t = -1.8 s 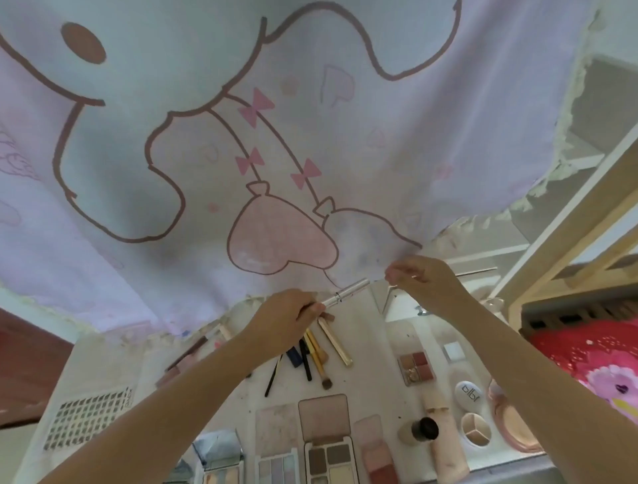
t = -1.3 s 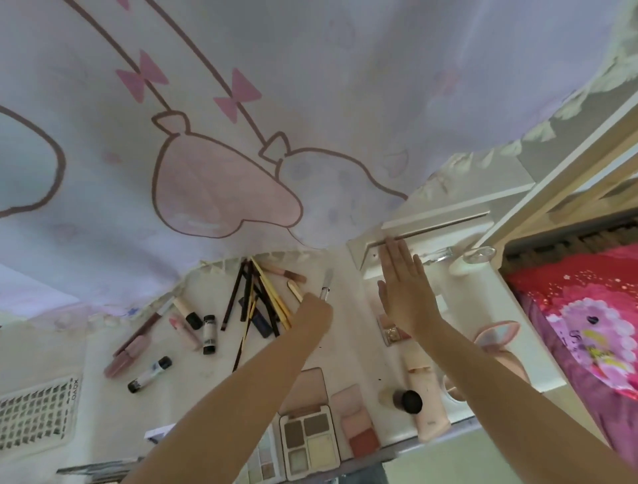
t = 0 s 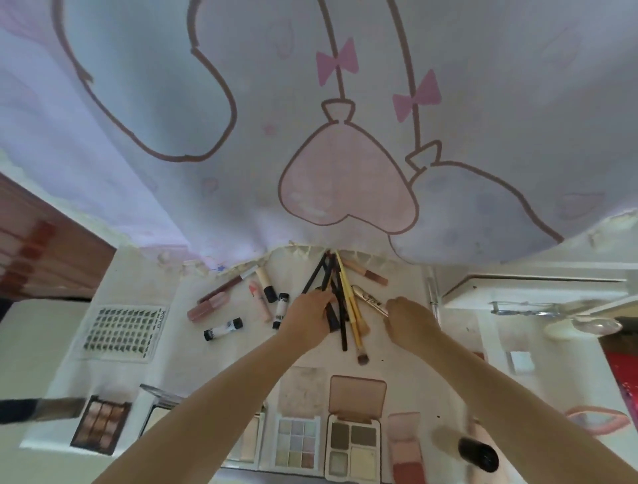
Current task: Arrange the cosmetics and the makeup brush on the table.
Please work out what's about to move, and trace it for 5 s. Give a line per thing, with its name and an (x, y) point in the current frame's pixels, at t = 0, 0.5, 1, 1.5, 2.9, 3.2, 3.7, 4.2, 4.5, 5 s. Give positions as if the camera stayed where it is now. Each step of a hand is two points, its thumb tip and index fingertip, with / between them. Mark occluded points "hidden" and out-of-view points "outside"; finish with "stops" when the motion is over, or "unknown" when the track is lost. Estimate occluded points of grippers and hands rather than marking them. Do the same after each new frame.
gold mascara tube: (371, 300) (402, 291) (510, 292) (512, 248) (485, 258) (495, 241) (485, 254) (512, 263) (514, 289) (414, 319)
left hand: (322, 304)/(334, 290) (382, 282)/(375, 269) (430, 260)/(423, 288) (442, 222)/(418, 216) (410, 225)/(389, 220) (421, 218)/(395, 220) (416, 248)/(393, 224) (403, 264)/(393, 245) (430, 281)/(410, 260) (400, 317)/(386, 326)
right hand: (390, 313)/(389, 307) (408, 253)/(412, 283) (485, 215)/(504, 247) (509, 190)/(509, 245) (466, 237)/(467, 184) (473, 228)/(481, 179) (478, 226)/(473, 191) (478, 230)/(490, 195) (493, 255)/(496, 221) (496, 293)/(513, 258)

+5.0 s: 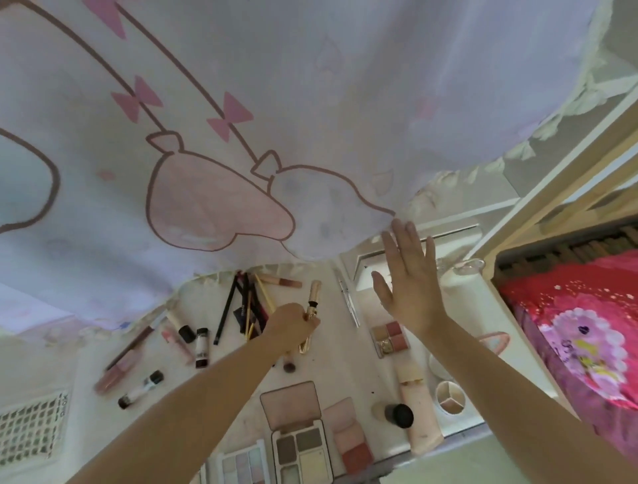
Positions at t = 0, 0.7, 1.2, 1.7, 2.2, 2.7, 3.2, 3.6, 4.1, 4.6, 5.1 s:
gold mascara tube: (310, 315) (334, 308) stops
peach lip gloss with brown cap: (280, 280) (280, 280) (280, 280) (277, 280) (287, 275) (265, 219) (226, 143) (199, 118) (183, 72) (207, 61) (215, 58)
left hand: (316, 315)/(302, 328) (340, 314)/(330, 326) (284, 329)/(281, 322) (266, 326)/(266, 318) (249, 309)/(247, 288) (225, 216)/(227, 236) (187, 158)/(186, 217) (191, 176)/(148, 195) (137, 95)/(148, 119) (161, 75)/(169, 91) (158, 69)/(166, 86)
right hand: (374, 268)/(381, 234) (376, 292)/(385, 255) (376, 296)/(381, 251) (287, 298)/(290, 287) (287, 269)/(301, 278) (280, 163)/(309, 215) (192, 57)/(299, 123) (233, 80)/(186, 46) (180, 22)/outside (227, 9)/outside outside

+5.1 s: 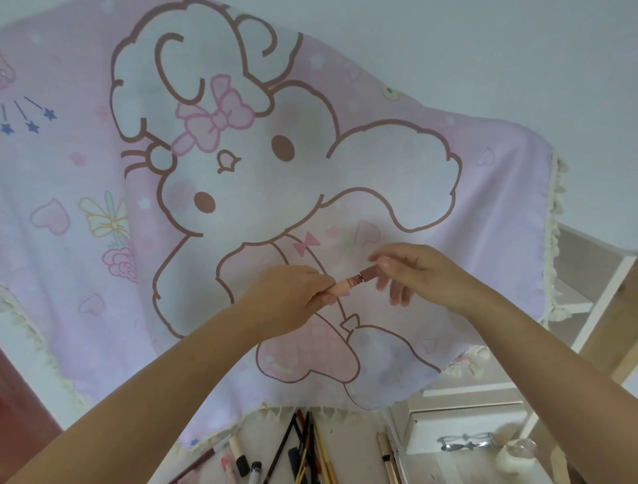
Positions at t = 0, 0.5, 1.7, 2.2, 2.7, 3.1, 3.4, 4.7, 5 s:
peach lip gloss with brown cap: (355, 280) (358, 307) (378, 475) (381, 473) stops
yellow brush with dark round tip: (321, 457) (321, 457) (321, 457) (321, 457) (321, 470) (323, 467) (341, 482) (332, 466) (338, 483)
yellow brush with tan flat tip: (332, 472) (332, 472) (332, 472) (332, 472) (326, 459) (328, 453) (350, 464) (326, 479) (329, 483)
left hand: (337, 285)/(330, 287) (339, 312)/(334, 311) (381, 474)/outside (310, 456)/(312, 449) outside/(267, 475) outside/(274, 481) outside/(277, 482) outside outside
right hand: (371, 263)/(362, 269) (376, 301)/(367, 290) (445, 433)/(442, 381) (380, 470)/(372, 449) outside/(328, 475) (323, 483)/(329, 472) outside (334, 481)/(323, 464) (305, 476)/(311, 473)

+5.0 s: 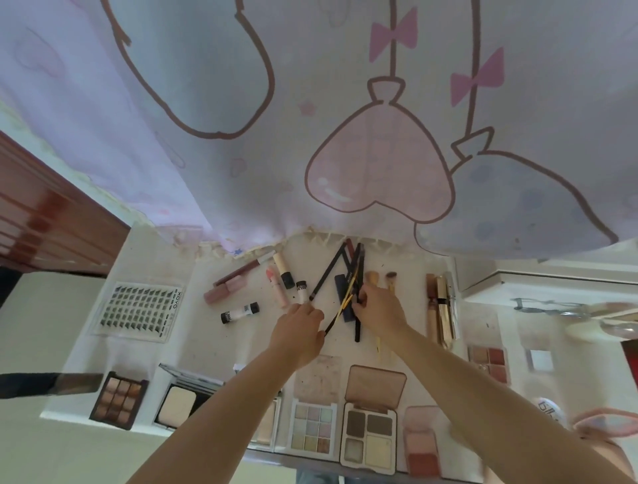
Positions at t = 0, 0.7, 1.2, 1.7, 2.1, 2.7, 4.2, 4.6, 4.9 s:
long black makeup pencil: (359, 295) (382, 295) (406, 299) (413, 281) (407, 287) (381, 258) (397, 307) (397, 298) (405, 306)
left hand: (323, 326)/(322, 311) (326, 306)/(325, 293) (345, 303)/(343, 317) (381, 277)/(358, 284) (381, 285)/(341, 282) (357, 255)/(320, 268) (372, 314)/(369, 324) (381, 307)/(377, 317) (404, 311)/(393, 316)
right hand: (352, 301)/(358, 299) (374, 299)/(379, 293) (416, 286)/(415, 301) (465, 285)/(464, 306) (431, 306)/(448, 303) (452, 274)/(460, 278) (424, 296)/(416, 295) (464, 311)/(453, 294) (462, 332)/(452, 315)

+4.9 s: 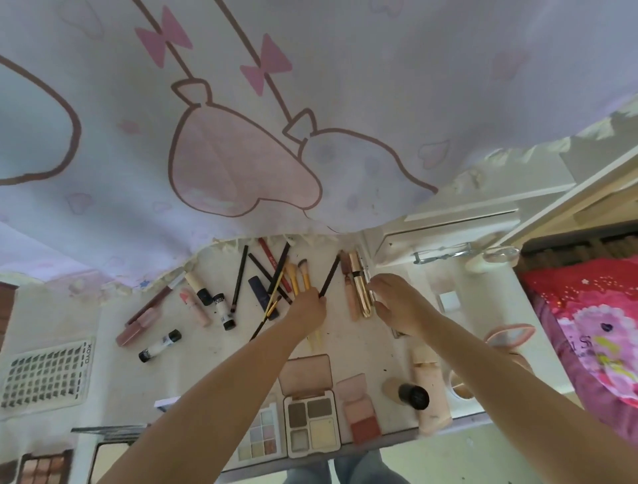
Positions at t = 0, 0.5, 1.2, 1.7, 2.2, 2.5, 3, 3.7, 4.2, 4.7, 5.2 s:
yellow brush with dark round tip: (310, 294) (310, 294) (311, 303) (318, 305) (310, 320) (310, 320) (315, 304) stops
yellow brush with tan flat tip: (296, 289) (296, 289) (296, 289) (311, 299) (304, 323) (304, 323) (306, 299) stops
thin black-and-gold brush: (265, 319) (265, 319) (255, 302) (249, 314) (248, 315) (247, 317) (270, 312) (299, 321) stops
long black makeup pencil: (324, 288) (341, 306) (331, 313) stops
black eyeliner pen with white lettering: (278, 268) (278, 268) (278, 268) (278, 268) (276, 261) (280, 256) (291, 267) (294, 275) (258, 288) (194, 284) (215, 284)
black eyeliner cap: hidden hidden hidden hidden hidden hidden hidden hidden hidden (289, 261) (297, 239)
left hand: (321, 294)/(316, 301) (338, 310)/(334, 325) (259, 323)/(260, 313) (241, 332)/(242, 322) (240, 334)/(240, 323) (237, 335)/(235, 327) (264, 315)/(261, 323) (261, 328)/(261, 333) (254, 294)/(252, 283) (165, 276)/(142, 314) (190, 278)/(173, 317)
right hand: (374, 298)/(364, 284) (374, 310)/(364, 299) (303, 300)/(304, 294) (301, 302)/(308, 303) (271, 282)/(265, 278) (269, 284)/(267, 285) (330, 335)/(315, 324) (302, 263)/(295, 265) (268, 284)/(264, 278) (292, 255)/(312, 274) (303, 237)/(311, 252)

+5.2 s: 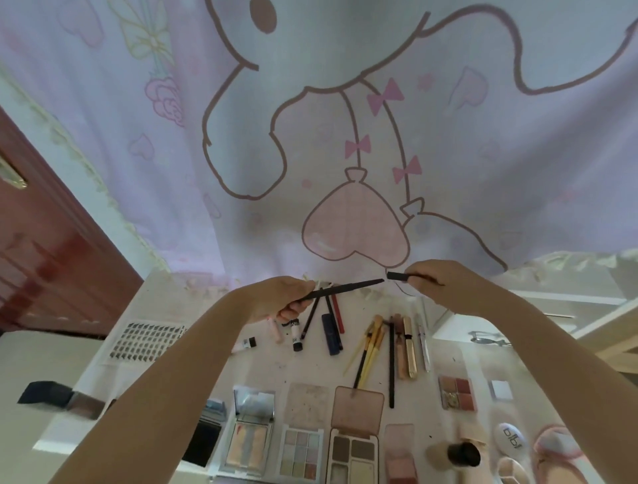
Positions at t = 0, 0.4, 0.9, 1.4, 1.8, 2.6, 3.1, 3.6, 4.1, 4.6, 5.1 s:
black eyeliner pen with white lettering: (339, 289) (344, 303) (337, 329) (345, 330) (355, 327) (352, 326) (365, 334) (382, 345) stops
black eyeliner cap: (399, 276) (388, 293) (374, 312) (371, 326) (386, 325) (384, 324) (385, 327) hidden hidden hidden hidden
red lip pencil: (337, 310) (337, 310) (337, 310) (337, 310) (337, 310) (337, 310) (337, 310) (337, 310) (337, 310) (338, 305) (359, 294)
left hand: (315, 285)/(302, 305) (321, 299)/(311, 316) (321, 338)/(318, 350) (331, 339)/(329, 351) (336, 339)/(335, 352) (333, 339)/(333, 352) (350, 352)/(346, 364) (382, 375)/(368, 379) (352, 346)/(345, 358) (320, 351)/(334, 327) (337, 312)/(333, 290)
right hand: (404, 276)/(406, 288) (391, 292)/(386, 298) (378, 311)/(373, 314) (373, 323)/(367, 328) (389, 324)/(383, 328) (387, 324)/(382, 329) (388, 324)/(377, 326) (388, 333)/(377, 330) (384, 320)/(373, 320) (338, 321)/(337, 326) (380, 289)/(376, 290)

